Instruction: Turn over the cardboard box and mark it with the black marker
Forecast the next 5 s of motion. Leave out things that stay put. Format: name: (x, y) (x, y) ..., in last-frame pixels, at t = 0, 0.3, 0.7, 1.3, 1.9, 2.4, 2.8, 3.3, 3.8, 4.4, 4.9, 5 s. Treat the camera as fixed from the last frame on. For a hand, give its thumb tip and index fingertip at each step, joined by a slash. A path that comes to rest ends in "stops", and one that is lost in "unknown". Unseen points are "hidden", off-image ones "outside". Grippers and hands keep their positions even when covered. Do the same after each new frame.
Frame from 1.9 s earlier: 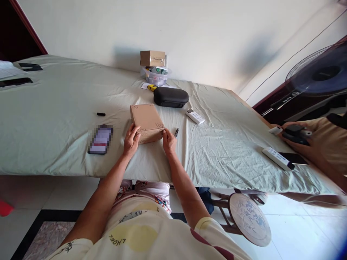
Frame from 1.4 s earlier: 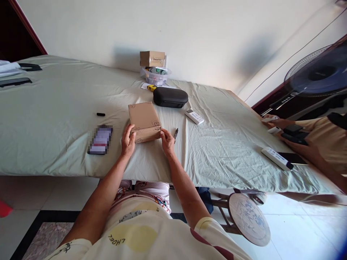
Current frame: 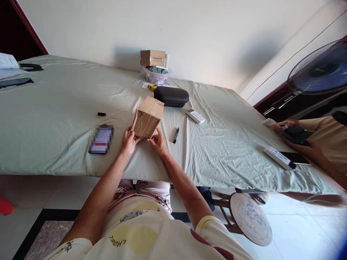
brown cardboard box: (148, 118) (146, 118) (144, 118) (144, 119) (151, 121) (154, 125) (153, 124) (146, 121) stops
left hand: (134, 131)/(134, 126) (139, 133)/(133, 128) (140, 134)/(130, 128) (147, 138)/(125, 124) (148, 141)/(132, 125) (146, 143)/(138, 123) (142, 139)/(135, 123) (131, 131)/(129, 128) (128, 131)/(127, 129) (146, 135)/(125, 125) (136, 134)/(125, 125) (135, 135)/(126, 125)
right hand: (147, 139)/(155, 126) (148, 138)/(153, 128) (148, 140)/(151, 131) (146, 143)/(144, 138) (149, 140)/(148, 130) (167, 130)/(169, 120) (168, 131)/(175, 120) (158, 136)/(164, 124) (157, 136)/(163, 126) (153, 134)/(167, 123) (163, 134)/(166, 122) (165, 135)/(167, 123)

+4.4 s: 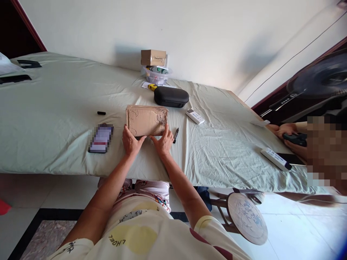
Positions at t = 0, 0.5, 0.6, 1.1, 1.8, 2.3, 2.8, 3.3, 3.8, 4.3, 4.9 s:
left hand: (146, 135)/(125, 124) (136, 134)/(125, 124) (135, 134)/(126, 125) (130, 135)/(131, 131) (128, 131)/(128, 131) (131, 133)/(129, 133) (132, 133)/(129, 135) (132, 132)/(128, 132) (133, 130)/(125, 124) (134, 121)/(134, 115) (135, 122)/(136, 115)
right hand: (153, 134)/(167, 123) (163, 134)/(166, 122) (165, 135)/(167, 123) (164, 136)/(166, 127) (163, 137)/(163, 133) (163, 137)/(163, 134) (163, 137)/(164, 134) (163, 137)/(164, 135) (163, 136)/(164, 134) (163, 136)/(164, 134) (172, 137)/(170, 135)

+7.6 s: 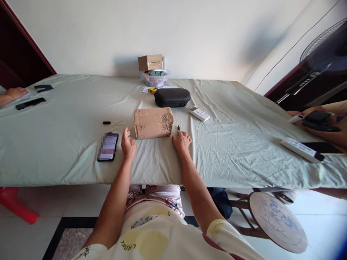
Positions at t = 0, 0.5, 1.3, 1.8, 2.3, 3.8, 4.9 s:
smartphone with lit screen: (108, 147) (110, 144) (111, 143) (129, 139) (143, 141) (102, 146) (100, 147)
left hand: (131, 140)/(127, 128) (115, 147)/(101, 148) (116, 148)/(104, 148) (139, 145)/(123, 139) (152, 147)/(132, 138) (115, 142)/(105, 134) (139, 133)/(134, 130)
right hand: (174, 137)/(176, 132) (176, 133)/(178, 127) (179, 130)/(181, 124) (150, 148)/(149, 146) (148, 162)/(149, 163) (161, 137)/(156, 140) (166, 135)/(168, 131)

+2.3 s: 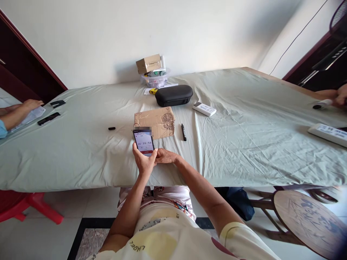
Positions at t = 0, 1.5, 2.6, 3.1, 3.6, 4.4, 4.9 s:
brown cardboard box: (155, 123) (155, 123) (155, 125) (153, 125) (152, 130) (154, 126) (155, 129)
smartphone with lit screen: (144, 143) (108, 151) stops
left hand: (154, 148)/(134, 141) (120, 147)/(110, 140) (142, 136)/(137, 133) (136, 135)/(134, 133) (139, 136)/(133, 129) (156, 136)/(137, 132) (149, 137)/(137, 132)
right hand: (152, 164)/(154, 164) (162, 138)/(159, 141) (169, 134)/(171, 130) (171, 132)/(173, 127) (171, 132)/(171, 127) (159, 134)/(171, 127) (171, 131)/(174, 126)

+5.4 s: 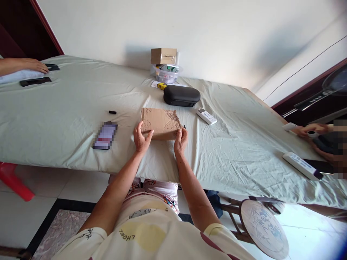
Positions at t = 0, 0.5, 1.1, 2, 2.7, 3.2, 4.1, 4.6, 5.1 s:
left hand: (152, 130)/(141, 122) (145, 128)/(136, 122) (149, 131)/(134, 122) (159, 132)/(137, 122) (149, 130)/(136, 122) (140, 129)/(139, 127) (141, 132)/(140, 129) (143, 133)/(140, 129) (152, 135)/(139, 122)
right hand: (180, 130)/(178, 128) (174, 132)/(173, 132) (171, 135)/(171, 133) (162, 131)/(178, 126) (180, 131)/(179, 127) (176, 131)/(177, 129) (172, 136)/(173, 134) (171, 136)/(172, 133) (164, 134)/(179, 126)

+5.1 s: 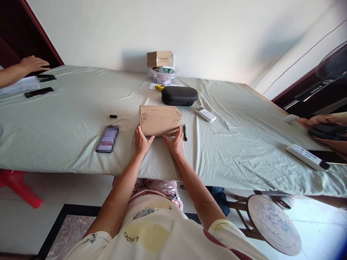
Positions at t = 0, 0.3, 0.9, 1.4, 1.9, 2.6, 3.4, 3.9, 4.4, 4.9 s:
left hand: (153, 136)/(139, 124) (154, 137)/(139, 123) (154, 137)/(139, 123) (151, 136)/(138, 126) (152, 135)/(139, 125) (151, 134)/(136, 122) (148, 134)/(137, 124) (144, 133)/(138, 127) stops
right hand: (164, 135)/(178, 125) (161, 135)/(177, 124) (161, 135)/(176, 124) (170, 133)/(182, 124) (174, 130)/(184, 122) (155, 123)/(163, 120) (178, 127)/(177, 125) (170, 137)/(170, 134) stops

